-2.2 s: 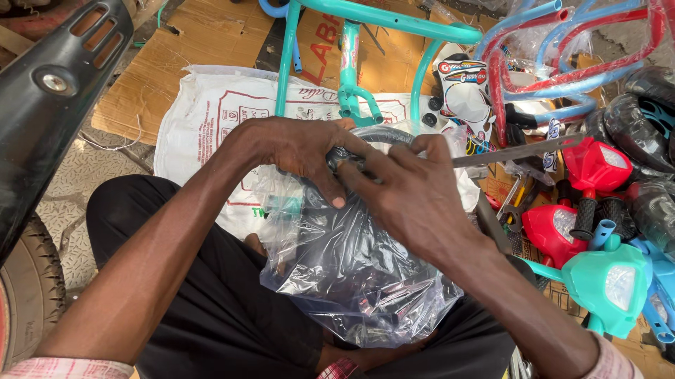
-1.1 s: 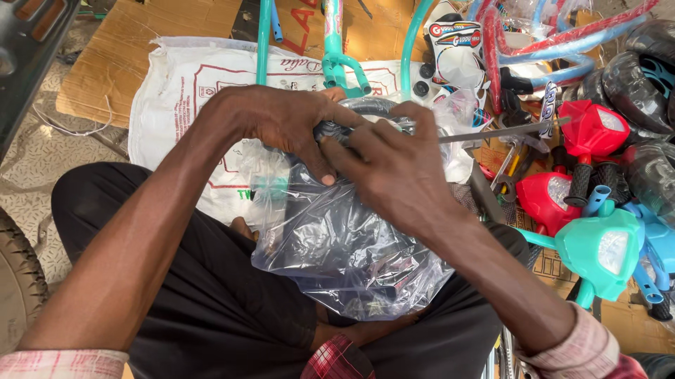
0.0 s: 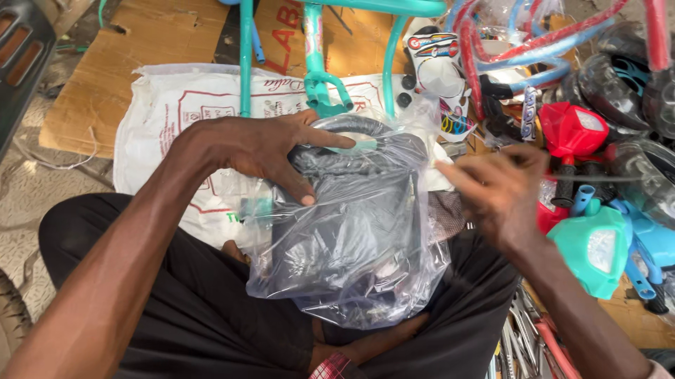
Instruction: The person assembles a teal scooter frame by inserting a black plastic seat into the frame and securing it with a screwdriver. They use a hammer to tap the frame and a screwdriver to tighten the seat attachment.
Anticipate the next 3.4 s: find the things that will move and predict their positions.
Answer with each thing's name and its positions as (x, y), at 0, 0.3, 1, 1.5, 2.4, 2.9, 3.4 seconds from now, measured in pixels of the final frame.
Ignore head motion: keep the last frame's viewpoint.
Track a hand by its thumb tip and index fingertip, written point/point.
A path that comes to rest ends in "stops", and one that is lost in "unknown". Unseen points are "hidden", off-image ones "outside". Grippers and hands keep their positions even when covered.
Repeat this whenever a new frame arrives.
long flat steel blade: (575, 178) (540, 199) (479, 200) stops
left hand: (308, 214)/(344, 143) (313, 219)/(349, 146) (340, 144)/(352, 131) (343, 172)/(345, 131) (369, 158)/(341, 115) (355, 126)/(325, 123) (356, 141)/(331, 121)
right hand: (463, 185)/(437, 166) (465, 186)/(464, 169) (335, 232)/(339, 226) (384, 191)/(388, 170) (320, 259)/(330, 199) (375, 226)/(392, 183) (411, 217)/(410, 211)

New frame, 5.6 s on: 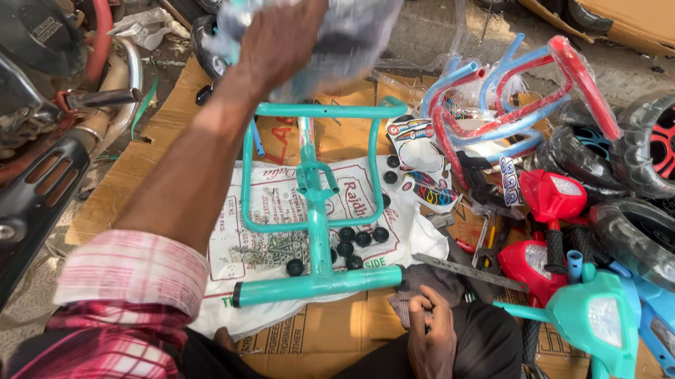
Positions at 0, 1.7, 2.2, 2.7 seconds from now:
black plastic seat in clear bag: (322, 37) hidden (325, 115) (318, 129)
right hand: (414, 300)/(426, 286) (333, 282)/(340, 262) (300, 294)/(327, 251) (299, 295)/(333, 261)

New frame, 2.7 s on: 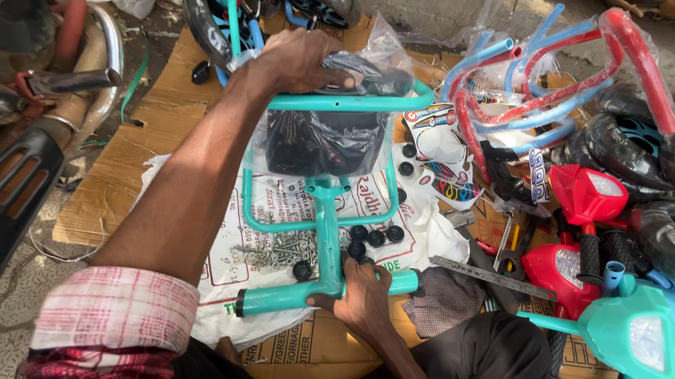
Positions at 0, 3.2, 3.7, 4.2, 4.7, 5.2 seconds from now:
small silver screw: hidden hidden hidden (351, 114) (343, 100) (340, 98)
right hand: (307, 303)/(342, 263) (285, 245)/(283, 244) (290, 257)/(291, 251) (357, 120)/(358, 112) (348, 105)/(349, 97) (349, 101)/(345, 94)

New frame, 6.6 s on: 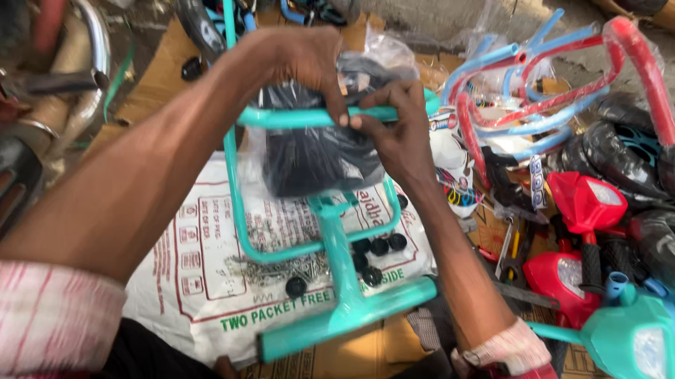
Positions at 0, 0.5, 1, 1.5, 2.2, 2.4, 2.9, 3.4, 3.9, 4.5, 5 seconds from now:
black plastic seat in clear bag: (319, 135) (316, 165) (311, 163) (310, 167) (302, 159) (304, 157) (310, 156) (322, 156) (320, 158) (324, 153) (327, 155)
teal tubular scooter frame: (327, 216) (336, 240) (335, 237) (334, 238) (328, 236) (329, 233) (335, 235) (337, 233) stops
small silver screw: hidden (350, 147) (349, 146) (349, 147) (326, 136) (325, 137) (333, 139) (347, 138) (351, 135) (353, 132) (348, 137)
yellow screwdriver with green handle: (505, 243) (505, 243) (505, 243) (505, 243) (505, 243) (500, 245) (488, 248) (530, 284) (436, 257) (443, 245) (426, 231)
left hand: (337, 119)/(325, 92) (335, 144)/(330, 99) (336, 150)/(331, 107) (335, 151)/(322, 123) (316, 156)/(302, 126) (317, 157)/(301, 120) (317, 151)/(305, 91) (329, 149)/(310, 121) (336, 147)/(328, 108) (339, 142)/(330, 94) (342, 139)/(335, 106)
right hand: (352, 118)/(367, 106) (355, 147)/(360, 139) (356, 147)/(362, 135) (357, 149)/(359, 140) (439, 194)/(441, 185) (512, 227)/(516, 222) (484, 222)/(496, 225) (567, 261)/(555, 267) (440, 287)/(438, 275) (444, 274)/(443, 265) (412, 238)/(411, 233)

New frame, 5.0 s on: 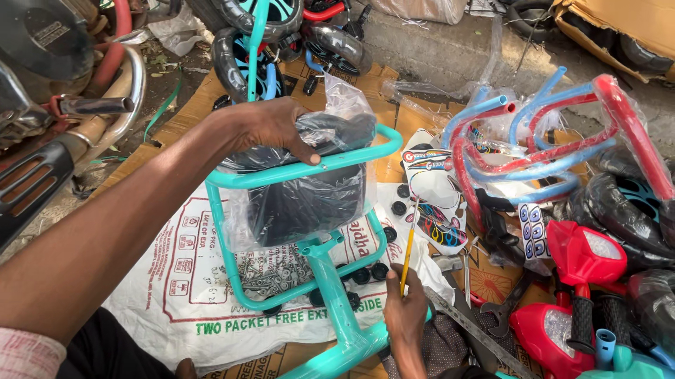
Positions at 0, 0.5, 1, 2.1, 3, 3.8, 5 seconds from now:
yellow screwdriver with green handle: (406, 265) (395, 265) (391, 265) (415, 260) (387, 250) (385, 250) (392, 217)
left hand: (313, 167)/(317, 140) (324, 155)/(314, 129) (322, 161)/(311, 127) (317, 170)/(311, 135) (320, 171)/(308, 131) (320, 172)/(306, 129) (342, 153)/(325, 135)
right hand: (390, 271)/(392, 267) (381, 276)/(382, 274) (378, 276)/(378, 276) (443, 326)/(452, 286) (422, 308)/(424, 266) (418, 308)/(421, 267) (455, 282)/(442, 227)

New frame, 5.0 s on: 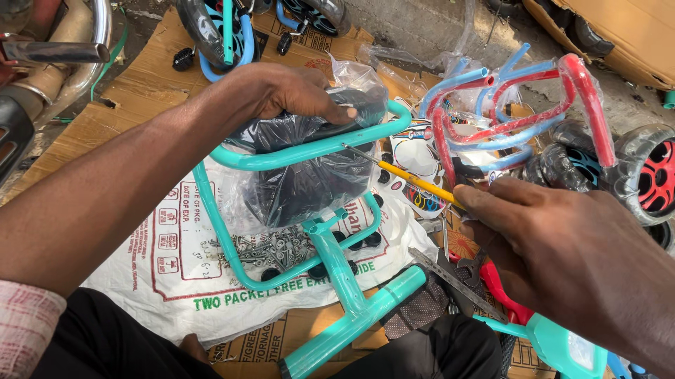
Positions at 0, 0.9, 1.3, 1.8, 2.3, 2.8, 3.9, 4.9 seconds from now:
black plastic seat in clear bag: (304, 158) (302, 165) (293, 162) (292, 162) (292, 163) (291, 165) (290, 169) (289, 171)
small silver screw: (344, 144) (344, 153) (345, 154) (345, 153) (343, 153) (348, 157) (346, 161) (348, 163)
yellow screwdriver with green handle: (427, 187) (436, 201) (456, 201) (439, 200) (437, 189) (447, 202) (456, 203) (442, 205)
left hand: (354, 122)/(325, 101) (352, 135)/(355, 145) (324, 134)/(330, 140) (285, 134)/(295, 141) (332, 135)/(339, 142) (346, 137)/(351, 144) (326, 164)/(324, 155) (328, 164)/(326, 160)
right hand: (480, 244)/(465, 195) (519, 267)/(475, 208) (511, 242)/(495, 207) (497, 249)/(483, 211) (514, 233)/(480, 196) (507, 240)/(495, 211) (506, 236)/(492, 194) (527, 260)/(495, 218)

